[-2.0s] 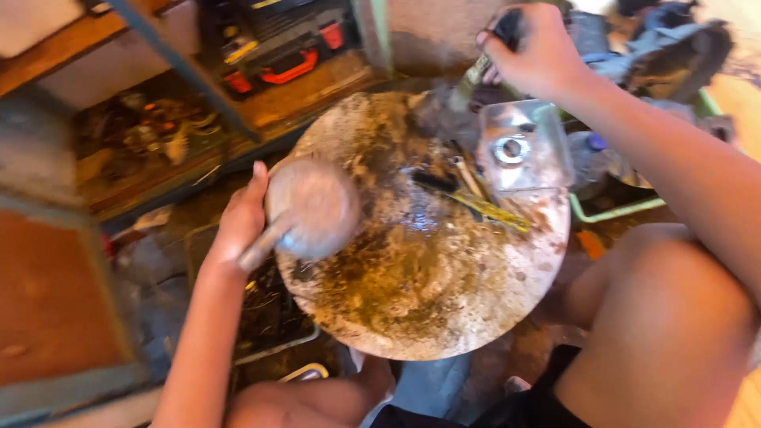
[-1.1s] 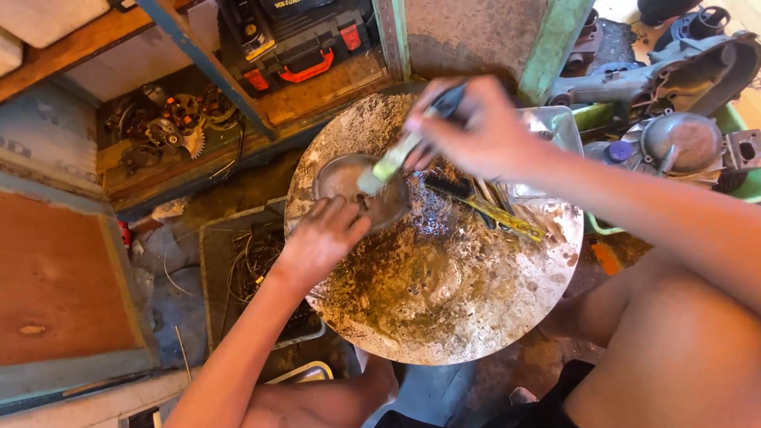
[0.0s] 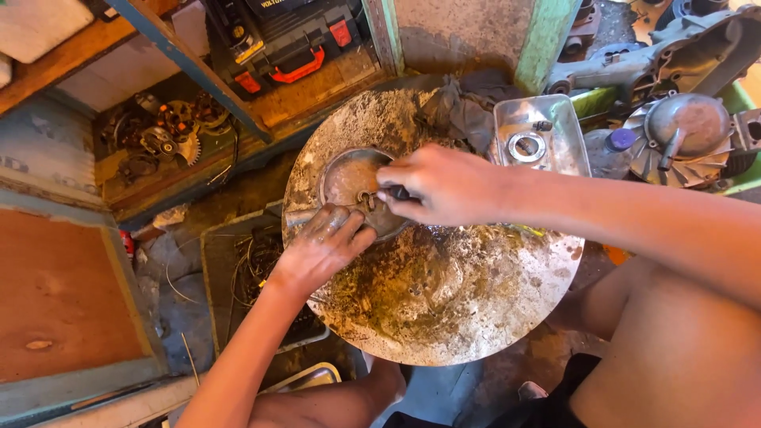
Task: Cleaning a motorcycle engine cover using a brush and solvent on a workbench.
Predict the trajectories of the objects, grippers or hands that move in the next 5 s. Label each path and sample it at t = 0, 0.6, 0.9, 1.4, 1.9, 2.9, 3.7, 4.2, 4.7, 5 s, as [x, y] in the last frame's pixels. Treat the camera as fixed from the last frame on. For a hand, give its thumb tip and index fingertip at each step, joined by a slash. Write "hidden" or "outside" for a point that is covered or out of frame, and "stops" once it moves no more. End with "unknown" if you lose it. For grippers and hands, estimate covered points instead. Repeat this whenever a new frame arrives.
round metal engine cover with spout: [363, 193] [366, 192] [364, 194] [371, 191] [364, 189] [356, 191] [356, 183] [337, 195] [329, 195] [329, 192]
paintbrush with black-tipped handle: [394, 193] [406, 157] [380, 146] [398, 161] [378, 157] [386, 141] [402, 127] [466, 92] [536, 110] [523, 115]
left hand: [345, 233]/[366, 234] [358, 221]/[368, 226] [349, 223]/[363, 228] [358, 220]/[374, 222] [350, 220]/[362, 227] [345, 223]/[350, 235] [330, 214]/[350, 218] [320, 226]/[340, 215] [275, 186]/[288, 178] [275, 181]/[291, 175]
right hand: [397, 209]/[387, 202] [395, 167]/[390, 167] [383, 122]/[380, 130] [386, 165]/[389, 171] [363, 167]/[360, 171] [385, 135]/[382, 146] [394, 122]/[393, 133] [452, 67]/[463, 87] [518, 117]/[525, 117] [515, 121]/[515, 115]

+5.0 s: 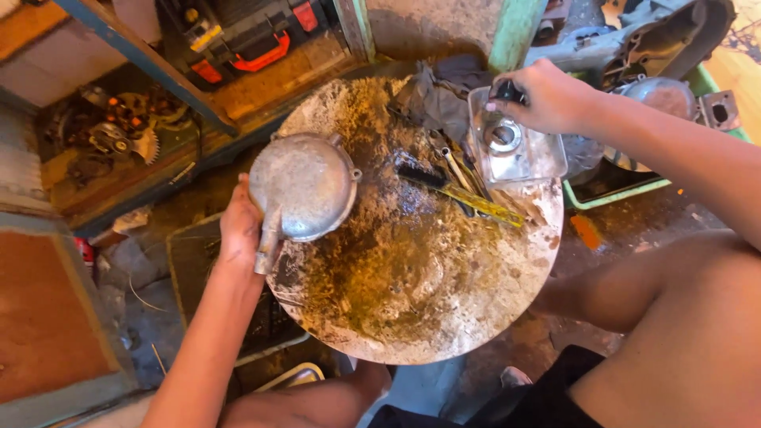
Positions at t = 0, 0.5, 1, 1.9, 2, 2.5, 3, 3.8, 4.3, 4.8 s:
round metal engine cover with spout: [302, 188] [333, 201] [351, 203] [346, 177] [343, 173] [330, 168] [344, 180] [382, 212] [392, 234] [382, 231]
paintbrush with black-tipped handle: [502, 101] [390, 122] [346, 169] [361, 176] [356, 170] [363, 148] [387, 130] [357, 127] [377, 138] [416, 109]
left hand: [243, 178]/[260, 171] [364, 229]/[348, 226] [364, 238]/[364, 238] [340, 213]/[351, 216] [346, 210]/[355, 217] [335, 207]/[337, 213] [335, 212]/[344, 221] [350, 226]/[370, 226] [348, 238]/[367, 242] [348, 244]/[360, 241]
right hand: [494, 108]/[494, 100] [381, 90]/[382, 107] [341, 186]/[335, 187] [365, 200]/[353, 187] [352, 200]/[352, 202] [376, 119]/[376, 122] [379, 123]/[377, 128] [356, 86]/[355, 105] [369, 114]/[374, 130] [412, 74]/[418, 88]

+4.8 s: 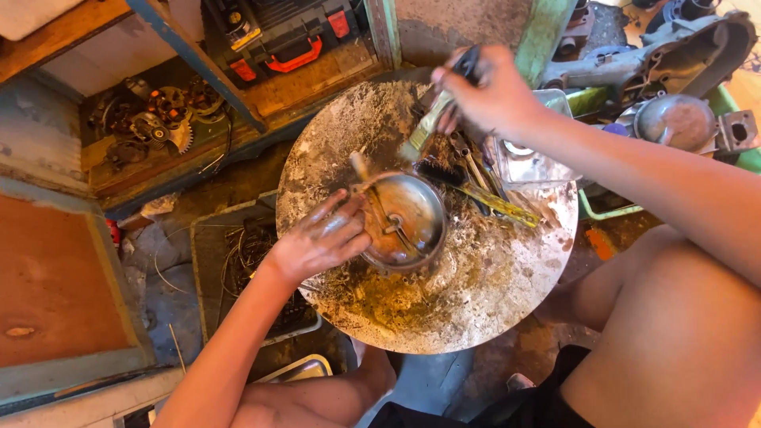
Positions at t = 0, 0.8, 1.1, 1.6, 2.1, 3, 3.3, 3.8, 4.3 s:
round metal engine cover with spout: [398, 222] [376, 191] [380, 194] [347, 173] [303, 177] [370, 185] [377, 191] [370, 188] [376, 185]
paintbrush with black-tipped handle: [439, 107] [408, 157] [414, 157] [524, 100] [523, 100] [384, 152] [415, 158] [391, 168] [413, 155]
left hand: [365, 233]/[378, 229] [342, 214]/[354, 213] [338, 219]/[357, 211] [322, 206]/[321, 189] [252, 181]/[270, 170] [363, 215]/[376, 218] [357, 227]/[367, 233] [356, 224]/[372, 228] [353, 215]/[365, 219]
right hand: [438, 74]/[442, 88] [399, 167]/[396, 169] [407, 160]/[404, 169] [515, 111]/[516, 82] [526, 98]/[527, 103] [383, 151]/[379, 158] [408, 180]/[407, 186] [384, 175]/[373, 178] [411, 152]/[403, 151]

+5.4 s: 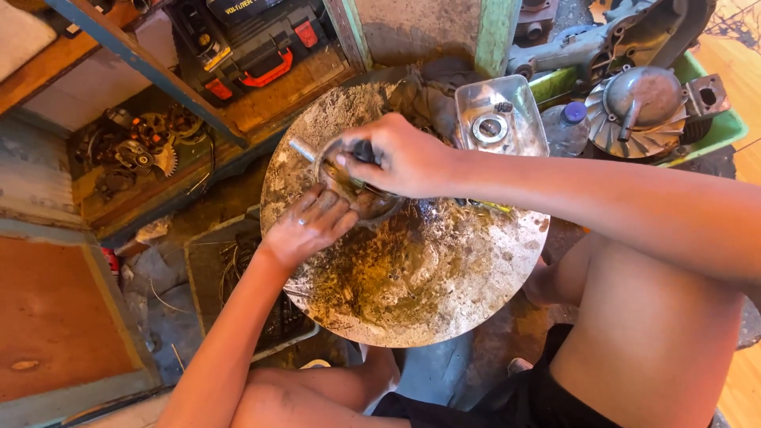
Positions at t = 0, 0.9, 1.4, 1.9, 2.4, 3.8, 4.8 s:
round metal engine cover with spout: [360, 181] [369, 187] [365, 179] [338, 156] [313, 184] [326, 156] [359, 210]
paintbrush with black-tipped handle: [360, 155] [364, 148] [389, 125] [374, 167] [413, 47] hidden [501, 132]
left hand: [335, 208]/[352, 213] [349, 211]/[361, 216] [353, 211]/[351, 219] [350, 198]/[352, 202] [267, 157]/[287, 189] [249, 104]/[285, 128] [354, 211]/[315, 226]
right hand: [350, 173]/[349, 182] [350, 157]/[356, 168] [374, 142]/[378, 144] [372, 173]/[359, 172] outside [371, 119]/[375, 125] [384, 217]/[394, 169]

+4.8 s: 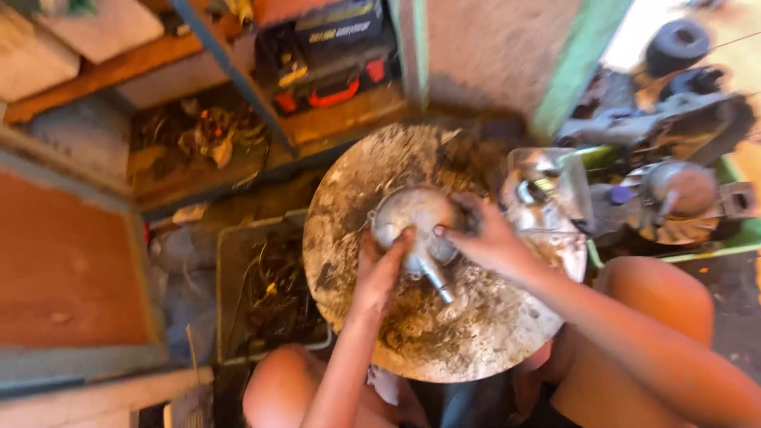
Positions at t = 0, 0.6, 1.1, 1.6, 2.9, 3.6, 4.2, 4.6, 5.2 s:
round metal engine cover with spout: [416, 228] [416, 231] [414, 234] [412, 241] [428, 254] stops
left hand: [418, 227]/[370, 232] [387, 227]/[368, 243] [425, 245]/[364, 242] [366, 231]/[369, 239] [381, 250]/[403, 247] [383, 248]/[397, 247] [381, 245]/[394, 245] [381, 247]/[397, 246] [381, 245]/[401, 245]
right hand: [439, 239]/[453, 200] [445, 236]/[450, 205] [430, 251]/[443, 206] [440, 249]/[445, 216] [453, 223]/[454, 223] [457, 231]/[457, 220] stops

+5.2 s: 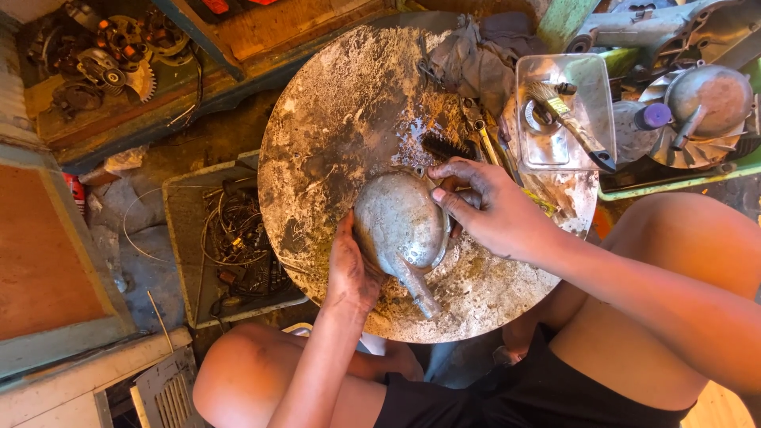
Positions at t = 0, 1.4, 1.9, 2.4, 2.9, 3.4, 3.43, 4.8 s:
round metal engine cover with spout: [401, 225] [397, 194] [396, 194] [400, 190] [401, 206] [410, 224] [410, 226] [350, 205]
paintbrush with black-tipped handle: [572, 125] [572, 125] [572, 125] [572, 125] [572, 125] [572, 125] [572, 125] [597, 73]
left hand: [348, 212]/[373, 206] [365, 217]/[363, 224] [366, 216]/[362, 220] [361, 213]/[347, 203] [360, 199]/[371, 204] [384, 196]/[416, 196] [387, 201]/[421, 202] [278, 211]/[350, 160]
right hand: [440, 200]/[447, 176] [461, 204]/[463, 167] [454, 210]/[459, 171] [445, 202]/[448, 187] [453, 194]/[443, 182] [431, 230]/[423, 221] [429, 234]/[421, 226] [592, 85]/[600, 75]

